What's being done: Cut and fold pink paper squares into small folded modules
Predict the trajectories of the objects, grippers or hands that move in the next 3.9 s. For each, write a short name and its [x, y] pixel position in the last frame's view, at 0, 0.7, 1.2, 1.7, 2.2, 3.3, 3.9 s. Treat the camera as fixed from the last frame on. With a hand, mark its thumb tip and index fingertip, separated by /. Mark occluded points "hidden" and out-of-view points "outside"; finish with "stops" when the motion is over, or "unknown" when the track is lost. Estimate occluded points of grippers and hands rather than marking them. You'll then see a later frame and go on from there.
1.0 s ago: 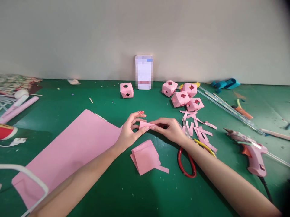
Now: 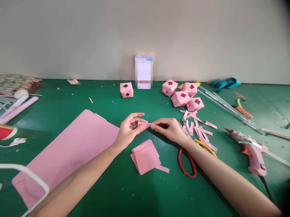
small folded pink paper square: [145, 125] [144, 126] [145, 127] [145, 127] [145, 128] [147, 130] [147, 131]
left hand: [147, 125]/[143, 116] [148, 125]/[144, 118] [147, 126]/[145, 119] [149, 127]/[146, 121] stops

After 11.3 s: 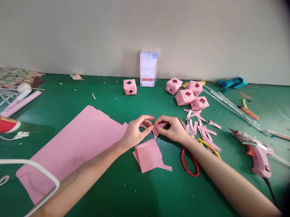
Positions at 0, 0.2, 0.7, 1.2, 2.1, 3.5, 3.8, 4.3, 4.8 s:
small folded pink paper square: [157, 130] [157, 130] [154, 128] [153, 124] [151, 128] [149, 129] [148, 127] [147, 124] [148, 122]
left hand: [153, 127]/[154, 120] [153, 128]/[154, 121] [150, 126]/[149, 123] [149, 122]/[146, 117] [148, 124]/[149, 119] [152, 123]/[150, 120] [151, 121]/[147, 115] [153, 124]/[150, 117] [146, 116]/[147, 115]
right hand: [157, 126]/[155, 127] [157, 128]/[155, 128] [160, 120]/[160, 120] [159, 116]/[158, 119] [157, 121]/[156, 124] [160, 126]/[164, 129] [156, 121]/[156, 125] [155, 122]/[153, 123] [155, 122]/[152, 120]

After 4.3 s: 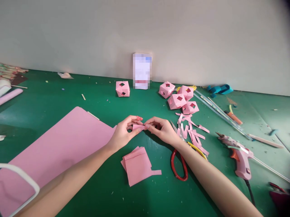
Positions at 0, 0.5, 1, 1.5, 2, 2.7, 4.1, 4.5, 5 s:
small folded pink paper square: [139, 127] [140, 125] [141, 125] [140, 125] [141, 129] [139, 130] [140, 136] [141, 136] [141, 134]
left hand: [145, 128]/[141, 120] [138, 120]/[139, 118] [137, 119]/[139, 119] [142, 126]/[139, 119] [143, 125]/[142, 125] [138, 121]/[140, 119] [141, 124]/[137, 118] [143, 126]/[139, 119] [140, 127]/[138, 122]

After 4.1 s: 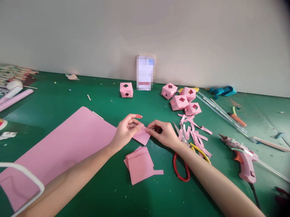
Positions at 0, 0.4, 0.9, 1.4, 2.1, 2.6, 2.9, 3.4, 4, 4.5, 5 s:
small folded pink paper square: [142, 136] [144, 136] [143, 133] [143, 130] [142, 133] [142, 134] [144, 137] [145, 136] [144, 135] [144, 133] [141, 132]
left hand: [144, 124]/[140, 118] [146, 126]/[142, 119] [143, 127]/[140, 122] [144, 124]/[139, 117] [144, 124]/[139, 119] [145, 126]/[142, 120] [147, 129]/[145, 122] [147, 129]/[145, 122] [145, 127]/[143, 121] [144, 127]/[145, 121] [141, 126]/[143, 119]
right hand: [146, 130]/[147, 130] [147, 129]/[147, 131] [151, 127]/[150, 128] [151, 125]/[151, 126] [147, 127]/[149, 131] [146, 129]/[150, 133] [148, 131]/[149, 133] [153, 131]/[154, 134] [154, 129]/[157, 130] [146, 127]/[147, 127] [145, 128]/[146, 131]

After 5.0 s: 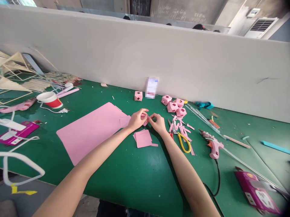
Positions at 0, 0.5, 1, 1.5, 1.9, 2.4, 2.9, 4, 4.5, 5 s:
left hand: [147, 116]/[148, 112] [139, 110]/[141, 108] [146, 114]/[146, 112] [148, 117]/[149, 115] [145, 114]/[147, 113] [147, 116]/[149, 112] [146, 116]/[149, 112] [147, 116]/[150, 112] [147, 116]/[150, 115] [147, 115]/[148, 112]
right hand: [149, 118]/[149, 120] [155, 117]/[155, 120] [151, 116]/[151, 116] [149, 118]/[150, 119] [157, 116]/[157, 117] [150, 116]/[150, 117] [148, 118]/[149, 120] [149, 117]/[148, 117] [156, 114]/[155, 115] [152, 115]/[151, 115]

